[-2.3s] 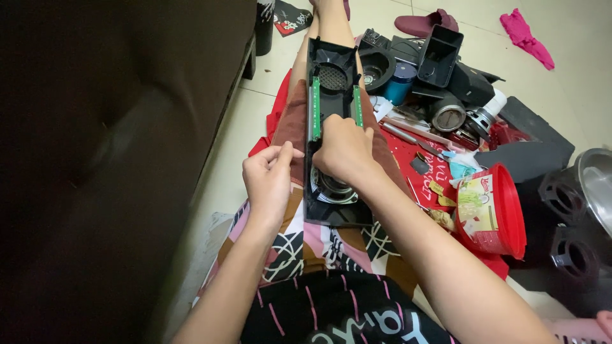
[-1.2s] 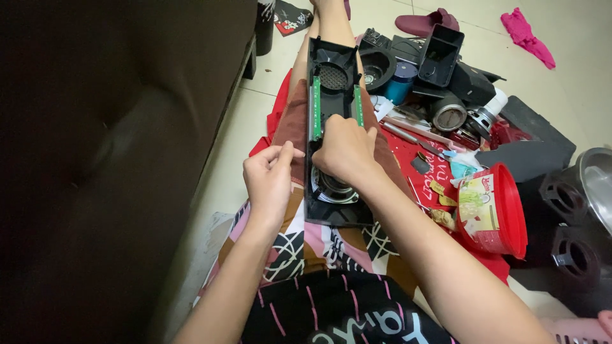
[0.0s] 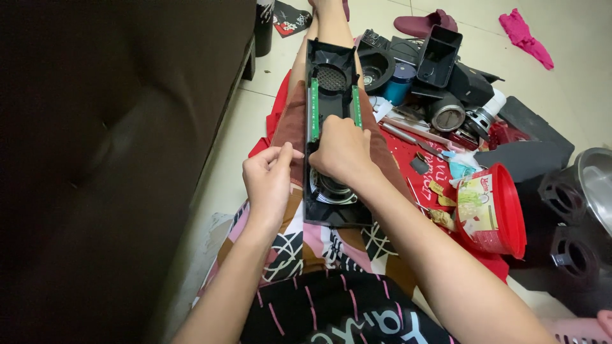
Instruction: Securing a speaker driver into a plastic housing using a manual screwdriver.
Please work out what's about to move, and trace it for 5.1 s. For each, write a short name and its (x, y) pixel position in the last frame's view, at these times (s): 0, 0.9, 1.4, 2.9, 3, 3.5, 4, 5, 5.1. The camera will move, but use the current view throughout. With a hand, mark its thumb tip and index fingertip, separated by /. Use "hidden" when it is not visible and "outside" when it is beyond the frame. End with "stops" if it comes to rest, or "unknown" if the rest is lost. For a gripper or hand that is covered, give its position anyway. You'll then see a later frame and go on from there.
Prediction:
left hand: (287, 150)/(300, 158) (273, 144)/(296, 157) (246, 141)/(281, 129) (263, 140)/(279, 126) (257, 142)/(285, 138) (271, 146)/(284, 158) (266, 134)/(275, 165) stops
right hand: (321, 156)/(329, 149) (315, 157)/(324, 153) (275, 167)/(271, 159) (275, 163)/(276, 170) (277, 160)/(273, 158) (278, 161)/(277, 155) (279, 158)/(274, 154) (278, 163)/(276, 157) (280, 162)/(277, 159)

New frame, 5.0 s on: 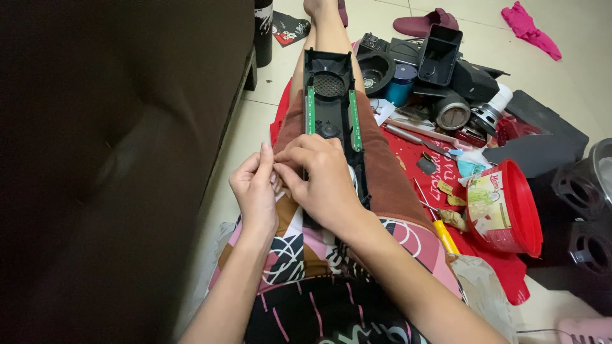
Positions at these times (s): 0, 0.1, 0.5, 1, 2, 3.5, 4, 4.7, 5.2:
small metal screw: (274, 162) (274, 162) (275, 162) (278, 160) (279, 159) (355, 154) (351, 161) hidden hidden
left hand: (265, 142)/(276, 173) (265, 143)/(276, 173) (264, 142)/(277, 170) (268, 149)/(279, 166) (269, 147)/(280, 166) (276, 148)/(287, 163) stops
right hand: (276, 169)/(273, 164) (278, 168)/(275, 165) (278, 168)/(278, 167) (282, 165)/(282, 164) (284, 164)/(284, 163) (362, 158)/(362, 158) (356, 169)/(353, 163) stops

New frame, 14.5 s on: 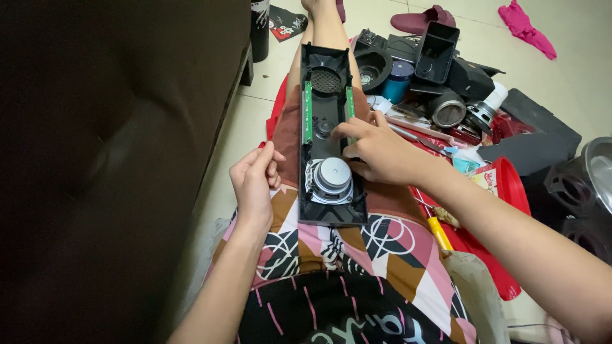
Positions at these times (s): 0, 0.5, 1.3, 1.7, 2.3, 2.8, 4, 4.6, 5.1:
left hand: (270, 142)/(282, 158) (272, 142)/(284, 158) (339, 152)/(344, 171) (334, 155)/(339, 175) (336, 155)/(342, 166) (338, 161)/(344, 173) (304, 162)/(296, 159) stops
right hand: (354, 167)/(347, 160) (358, 162)/(350, 158) (337, 172)/(338, 171) (343, 168)/(339, 166) (343, 167)/(342, 161) (348, 172)/(347, 167) (350, 163)/(348, 161) stops

